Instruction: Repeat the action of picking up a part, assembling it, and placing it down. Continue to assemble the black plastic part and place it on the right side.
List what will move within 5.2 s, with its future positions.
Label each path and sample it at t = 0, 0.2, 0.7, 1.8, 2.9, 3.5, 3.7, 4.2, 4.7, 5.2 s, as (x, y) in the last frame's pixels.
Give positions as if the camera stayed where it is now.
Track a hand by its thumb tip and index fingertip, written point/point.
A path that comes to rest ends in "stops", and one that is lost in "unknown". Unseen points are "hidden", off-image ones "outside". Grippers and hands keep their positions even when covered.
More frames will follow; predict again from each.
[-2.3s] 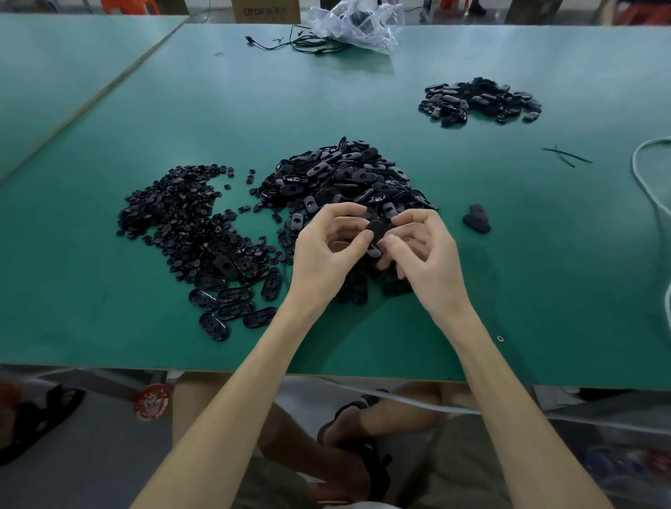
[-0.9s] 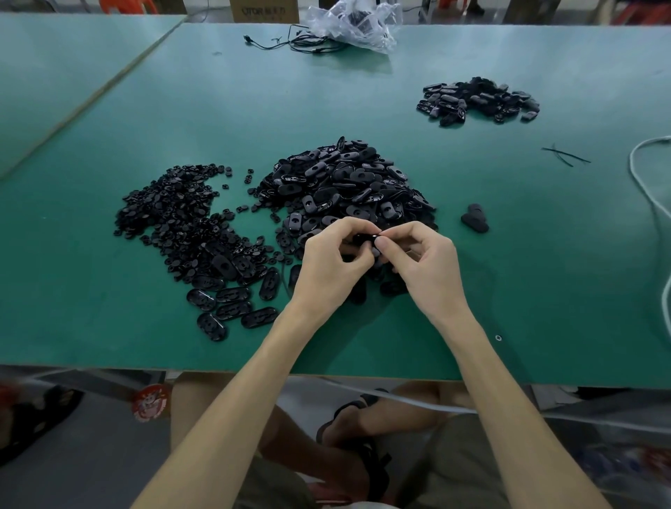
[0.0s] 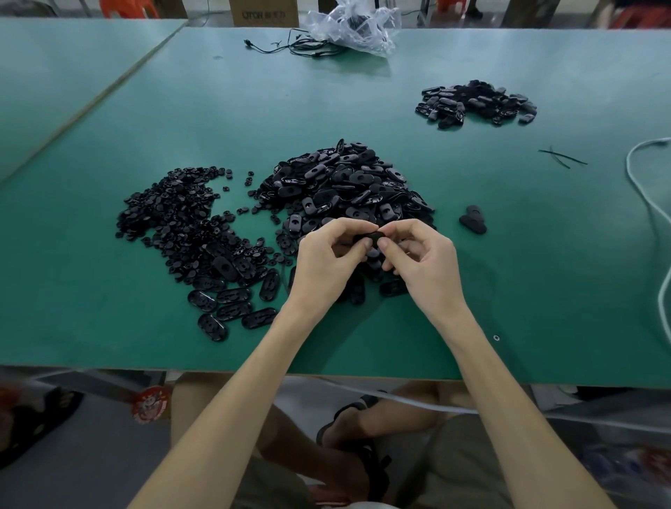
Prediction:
black oval plastic part: (370, 239) (384, 229) hidden (463, 220) stops
black oval plastic part: hidden hidden hidden (397, 248) (394, 231) (391, 227) (391, 228) (387, 228) stops
left hand: (364, 244)/(371, 229) (361, 234)/(366, 218) (341, 234)/(357, 223) (339, 236)/(358, 228) (280, 245)/(270, 242) (352, 227)/(350, 225) (362, 224)/(365, 226) (364, 232)/(361, 225) (361, 230)/(359, 227) (367, 233)/(365, 231)
right hand: (381, 244)/(380, 236) (397, 233)/(397, 222) (453, 240)/(480, 218) (375, 251)/(379, 236) (406, 233)/(401, 225) (402, 235)/(400, 224) (401, 237)/(399, 225) (399, 236)/(398, 223) (396, 238)/(396, 227) (393, 235)/(402, 231)

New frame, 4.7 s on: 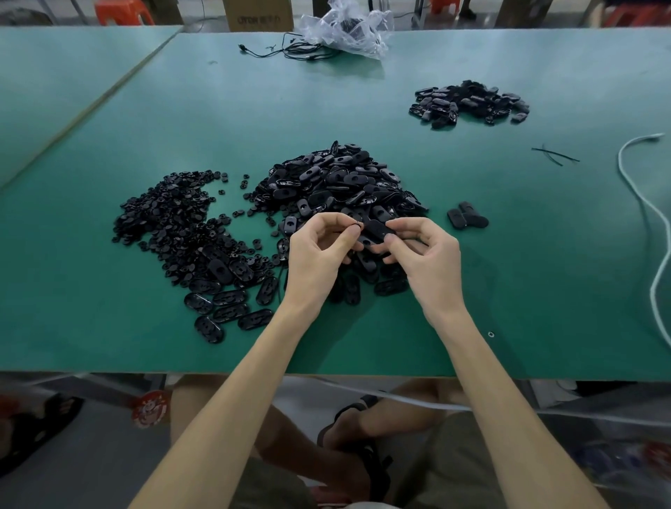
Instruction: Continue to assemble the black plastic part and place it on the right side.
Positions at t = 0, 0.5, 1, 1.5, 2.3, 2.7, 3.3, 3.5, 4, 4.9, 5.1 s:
black oval plastic part: (377, 231) (377, 229) (383, 227) (384, 226) (374, 231) (373, 232) (367, 232) (367, 230) (367, 228) (363, 237) (362, 240)
left hand: (355, 230)/(353, 227) (361, 233)/(359, 231) (365, 236)/(364, 232) (368, 238)/(366, 235) (365, 239)/(363, 238) (364, 240)/(362, 239) (361, 235)/(357, 218) (361, 235)/(361, 222) (357, 232)/(363, 206) (362, 246)/(369, 233) (359, 249)/(368, 236)
right hand: (390, 237)/(390, 227) (387, 234)/(395, 230) (389, 236)/(389, 212) (392, 226)/(392, 225) (377, 241)/(383, 230) (376, 242)/(383, 233) (372, 249)/(383, 241) (371, 249)/(381, 241) (380, 234)/(383, 228) (377, 242)/(380, 232) (373, 247)/(379, 235)

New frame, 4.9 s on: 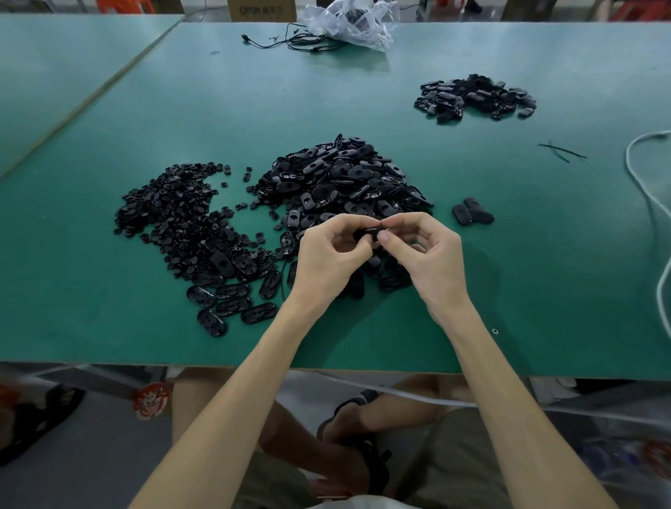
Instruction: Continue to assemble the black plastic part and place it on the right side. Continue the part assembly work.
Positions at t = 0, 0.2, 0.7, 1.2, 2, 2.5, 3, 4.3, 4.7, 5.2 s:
black oval plastic part: (368, 232) (366, 234) (373, 231) (371, 233) (387, 223) (466, 213) hidden (460, 228) stops
left hand: (366, 241)/(374, 228) (363, 244)/(372, 231) (370, 238)/(374, 223) (366, 239)/(376, 223) (360, 229)/(367, 213) (346, 234)/(364, 223) (291, 227)/(303, 214) (361, 245)/(368, 239) (315, 232)/(321, 223) (286, 253)/(280, 252)
right hand: (382, 237)/(385, 227) (378, 242)/(384, 230) (385, 233)/(392, 226) (383, 236)/(388, 230) (399, 227)/(400, 215) (453, 230)/(478, 210) (420, 224)/(423, 202) (376, 231)/(367, 239) (377, 233)/(382, 239) (377, 234)/(382, 238)

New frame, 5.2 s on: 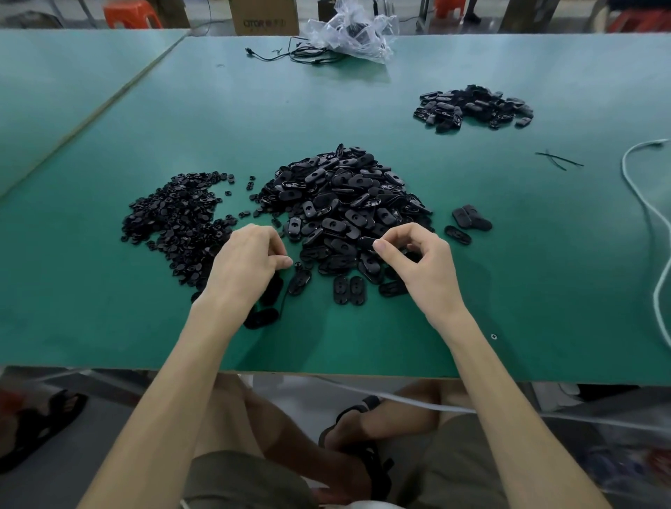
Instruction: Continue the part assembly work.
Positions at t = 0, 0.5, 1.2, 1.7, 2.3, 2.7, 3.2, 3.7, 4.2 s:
left hand: (288, 260)/(282, 259) (343, 235)/(334, 238) (346, 229)/(344, 233) (360, 247)/(356, 237) (369, 253)/(367, 242) (368, 254)/(364, 250) (370, 253)/(365, 252) (366, 253)/(360, 233) (369, 252)/(363, 240)

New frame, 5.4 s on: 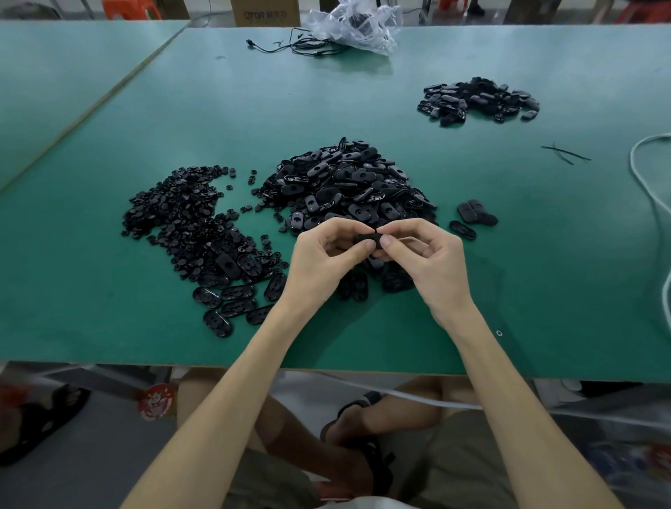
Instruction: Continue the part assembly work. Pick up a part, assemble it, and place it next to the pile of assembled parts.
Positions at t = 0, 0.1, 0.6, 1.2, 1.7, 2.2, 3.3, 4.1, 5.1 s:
black oval plastic part: (368, 239) (367, 240) (365, 238) (372, 236) (373, 240) (373, 241) (365, 245) (385, 226) hidden
left hand: (372, 245)/(369, 234) (370, 245)/(367, 234) (371, 246)/(365, 234) (366, 243)/(371, 226) (368, 247)/(373, 228) (366, 247)/(373, 231) (362, 250)/(369, 238) (359, 236)/(366, 220) (293, 221)/(294, 214)
right hand: (382, 239)/(382, 232) (381, 241)/(381, 234) (380, 242)/(381, 235) (385, 234)/(383, 234) (382, 236)/(383, 235) (384, 236)/(384, 238) (379, 241)/(381, 243) (398, 228)/(402, 227) (439, 231)/(454, 211)

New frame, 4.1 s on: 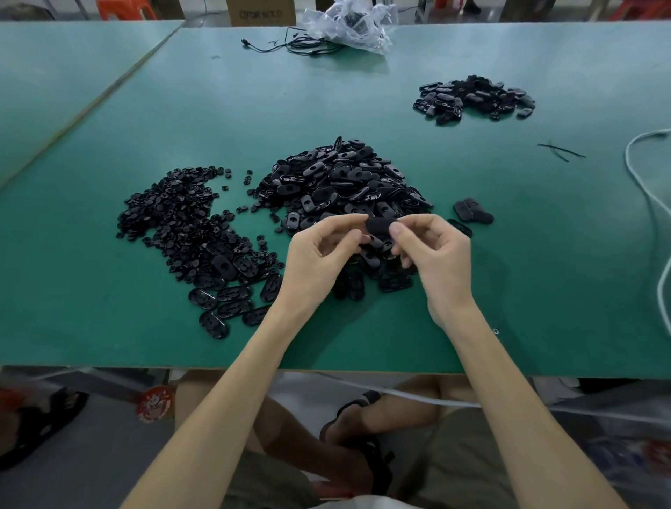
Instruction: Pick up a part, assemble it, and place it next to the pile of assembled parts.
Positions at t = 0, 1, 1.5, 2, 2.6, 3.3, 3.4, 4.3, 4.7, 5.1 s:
black oval plastic part: (381, 226) hidden hidden (465, 210) stops
left hand: (354, 236)/(361, 220) (289, 221)/(290, 214) (290, 214)/(291, 215) (337, 221)/(345, 221) (351, 243)/(356, 226) (261, 227)/(261, 213) (256, 231)/(254, 222) (298, 245)/(289, 248) (334, 221)/(328, 222) (356, 239)/(350, 228)
right hand: (393, 227)/(397, 226) (435, 230)/(450, 209) (438, 233)/(458, 203) (386, 234)/(385, 216) (378, 235)/(373, 230) (384, 235)/(380, 227) stops

